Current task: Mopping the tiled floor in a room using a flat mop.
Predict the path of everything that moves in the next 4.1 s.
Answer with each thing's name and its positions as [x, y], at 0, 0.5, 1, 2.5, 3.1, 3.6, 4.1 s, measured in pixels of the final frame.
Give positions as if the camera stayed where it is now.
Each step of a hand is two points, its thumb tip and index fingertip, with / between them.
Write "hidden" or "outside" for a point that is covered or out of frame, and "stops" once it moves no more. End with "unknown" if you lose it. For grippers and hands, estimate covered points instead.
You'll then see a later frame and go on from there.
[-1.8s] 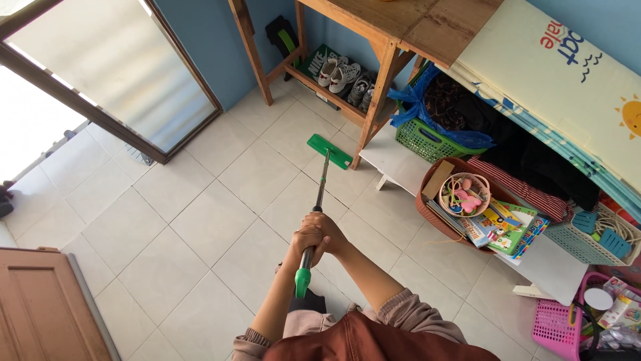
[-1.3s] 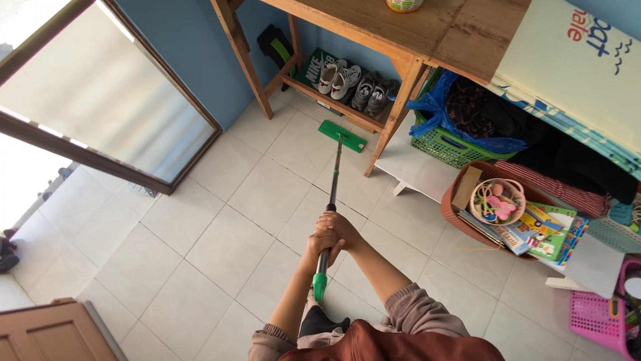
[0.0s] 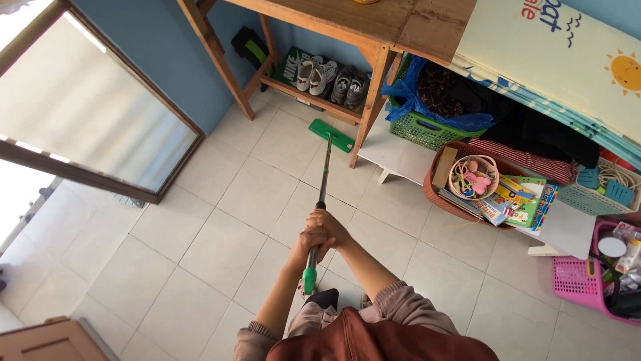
green flat mop with metal handle: [324, 186] [316, 205] [305, 220] [278, 271] [263, 252] [253, 243] [237, 229]
left hand: [332, 240]/[322, 246] [339, 248]/[328, 257] [329, 268]/[318, 277] [309, 306]/[304, 327] [307, 270]/[306, 289] [296, 248]/[296, 266] [279, 247]/[281, 263]
right hand: [306, 231]/[317, 232] [307, 239]/[313, 241] [298, 262]/[304, 262] [283, 315]/[292, 310] [277, 286]/[286, 279] [270, 273]/[278, 269] [253, 268]/[265, 263]

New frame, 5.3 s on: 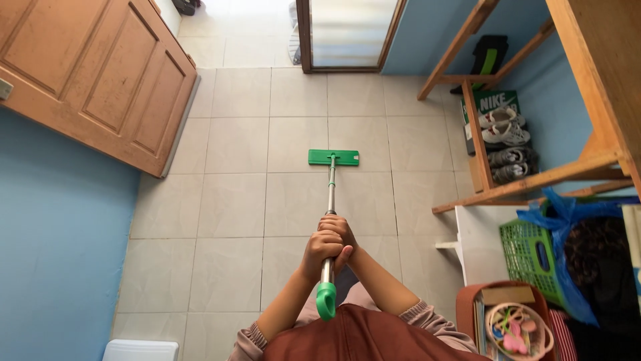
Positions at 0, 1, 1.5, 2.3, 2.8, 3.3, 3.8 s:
green flat mop with metal handle: [332, 199] [333, 196] [323, 211] [319, 185] [323, 186] [297, 254] [285, 315]
left hand: [350, 244]/[333, 256] [355, 251]/[342, 257] [349, 257]/[335, 270] [345, 232]/[332, 241] [349, 241]/[339, 248] [321, 309]/[307, 319] outside
right hand: [316, 235]/[325, 235] [321, 237]/[327, 235] [308, 246]/[320, 249] [313, 224]/[321, 224] [317, 231]/[325, 228] [286, 297]/[299, 293] [277, 350]/[283, 344]

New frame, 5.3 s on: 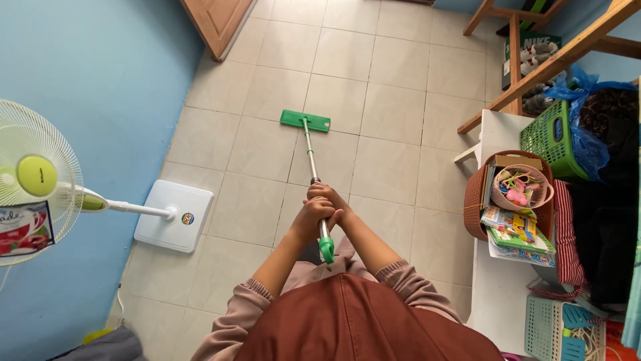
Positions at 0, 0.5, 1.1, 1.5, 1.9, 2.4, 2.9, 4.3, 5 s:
green flat mop with metal handle: [312, 166] [307, 172] [310, 166] [308, 159] [304, 143] [301, 138] [293, 149] [295, 167] [298, 173]
left hand: [341, 212]/[326, 221] [338, 198]/[324, 212] [341, 194]/[328, 207] [336, 196]/[325, 207] [332, 172]/[324, 179] [342, 171]/[327, 182] [344, 188]/[332, 189] [339, 202]/[332, 207] [340, 211]/[335, 214]
right hand: [303, 201]/[313, 202] [303, 196]/[306, 190] [305, 200]/[314, 197] [303, 195]/[309, 195] [327, 209]/[323, 196] [326, 197]/[330, 204] [335, 212]/[346, 215] [330, 218]/[340, 233] [332, 220]/[342, 235]

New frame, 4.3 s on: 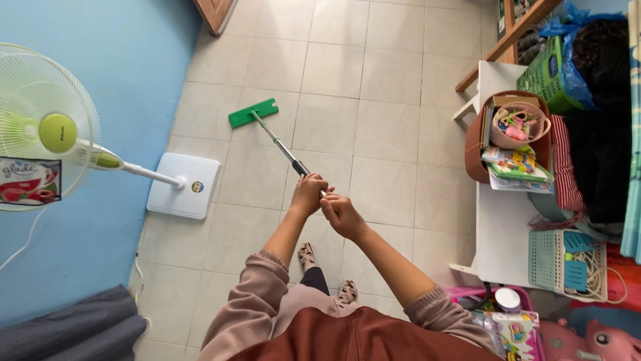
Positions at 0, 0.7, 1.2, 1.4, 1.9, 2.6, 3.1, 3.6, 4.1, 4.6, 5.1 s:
green flat mop with metal handle: [286, 152] [289, 158] [276, 182] [274, 181] [251, 147] [239, 72] [270, 76] [297, 95] [263, 98] [209, 76] [229, 48]
left hand: [332, 188]/[325, 193] [332, 196]/[328, 198] [328, 215]/[325, 217] [333, 210]/[323, 220] [308, 180]/[301, 187] [296, 90]/[289, 102] [328, 95]/[321, 109] [356, 116]/[347, 129] [318, 122]/[310, 136] [264, 100]/[254, 113] [300, 62]/[286, 79]
right hand: [322, 201]/[332, 217] [324, 202]/[334, 217] [318, 218]/[327, 235] [315, 225]/[328, 236] [291, 186]/[303, 199] [277, 82]/[289, 104] [310, 92]/[326, 109] [344, 118]/[358, 130] [300, 136]/[314, 146] [241, 109]/[257, 118] [270, 60]/[291, 76]

